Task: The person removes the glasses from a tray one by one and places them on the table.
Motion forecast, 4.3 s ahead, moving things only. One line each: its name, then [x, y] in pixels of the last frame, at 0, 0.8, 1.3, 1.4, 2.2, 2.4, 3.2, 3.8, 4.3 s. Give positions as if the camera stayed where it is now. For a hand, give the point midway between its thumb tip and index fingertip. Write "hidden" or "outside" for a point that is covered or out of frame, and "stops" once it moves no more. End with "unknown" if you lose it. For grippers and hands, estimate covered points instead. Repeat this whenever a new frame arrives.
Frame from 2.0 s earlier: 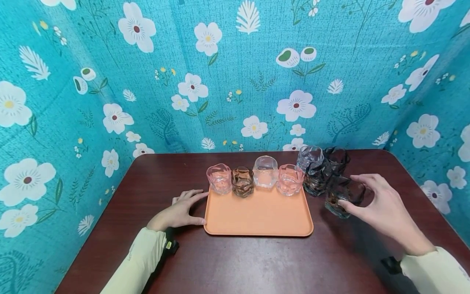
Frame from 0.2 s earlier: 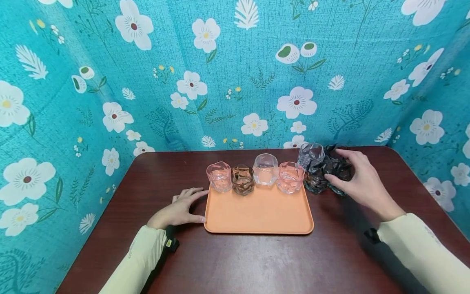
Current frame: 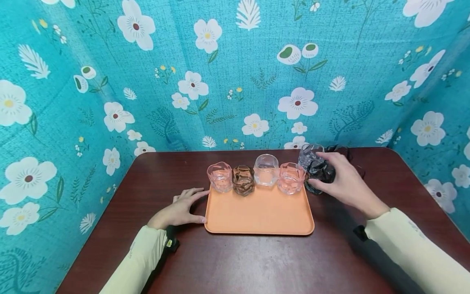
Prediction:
pink glass: [291, 179] [291, 179] [290, 178] [290, 179] [300, 183] [311, 187] [335, 205] [331, 206] [328, 203]
right hand: [317, 167] [292, 171] [291, 172] [291, 173] [302, 180] [312, 185] [338, 201] [334, 201] [341, 204]

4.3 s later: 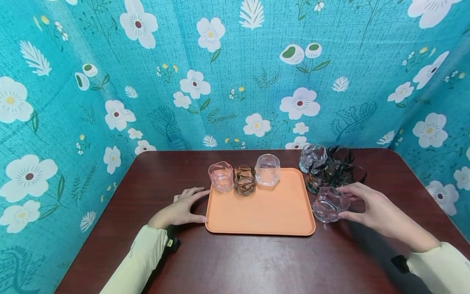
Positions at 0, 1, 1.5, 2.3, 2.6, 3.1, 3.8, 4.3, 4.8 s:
clear gold-rimmed glass: [268, 170] [268, 170] [268, 170] [268, 170] [268, 171] [267, 171] [280, 167] [307, 169] [343, 183]
right hand: [343, 205] [335, 192] [307, 175] [277, 169] [271, 168] [270, 165] [283, 159] [312, 160] [349, 172]

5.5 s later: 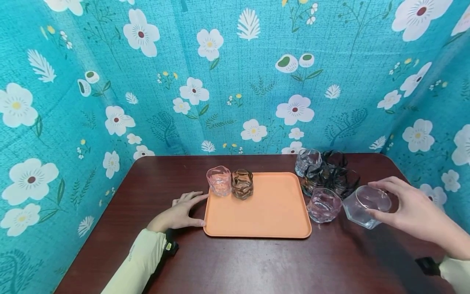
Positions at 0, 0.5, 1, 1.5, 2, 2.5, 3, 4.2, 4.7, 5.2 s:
right hand: [372, 201] [364, 205] [363, 202] [362, 197] [338, 191] [305, 183] [272, 178] [247, 176] [242, 178] [243, 178]

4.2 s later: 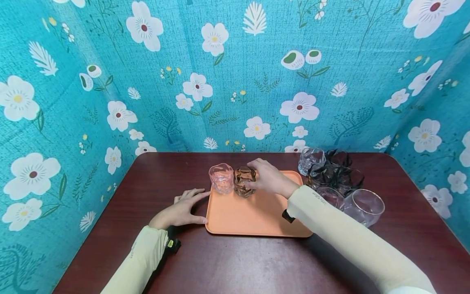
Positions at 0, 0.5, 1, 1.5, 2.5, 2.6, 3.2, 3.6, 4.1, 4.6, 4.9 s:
amber brown glass: [245, 181] [245, 182] [246, 182] [251, 183] [291, 192] [296, 196] [318, 219] [334, 238] [341, 236] stops
right hand: [250, 174] [245, 177] [246, 176] [252, 175] [291, 189] [296, 192] [318, 216] [334, 232] [342, 231] [339, 230] [337, 229]

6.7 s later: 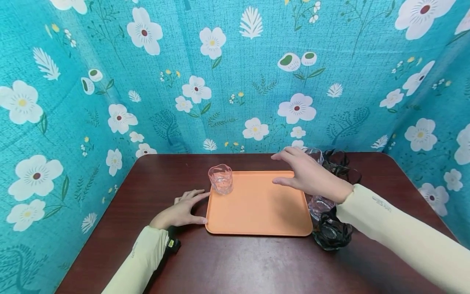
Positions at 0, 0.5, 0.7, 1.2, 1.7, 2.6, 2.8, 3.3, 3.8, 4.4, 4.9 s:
pink wavy glass: [221, 179] [221, 179] [221, 179] [221, 179] [221, 179] [220, 179] [221, 179] [222, 177] [229, 173] [250, 164] [284, 173]
right hand: [276, 171] [256, 167] [248, 167] [231, 172] [225, 175] [224, 172] [223, 173] [225, 171] [232, 166] [254, 159] [289, 168]

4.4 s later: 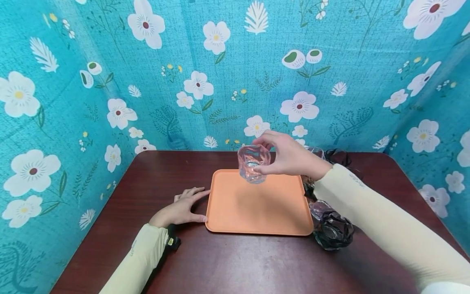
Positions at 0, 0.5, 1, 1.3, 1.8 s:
pink wavy glass: [253, 163] [288, 172] [332, 191] [362, 212] [397, 252]
right hand: [257, 158] [293, 167] [336, 187] [367, 211] [401, 250]

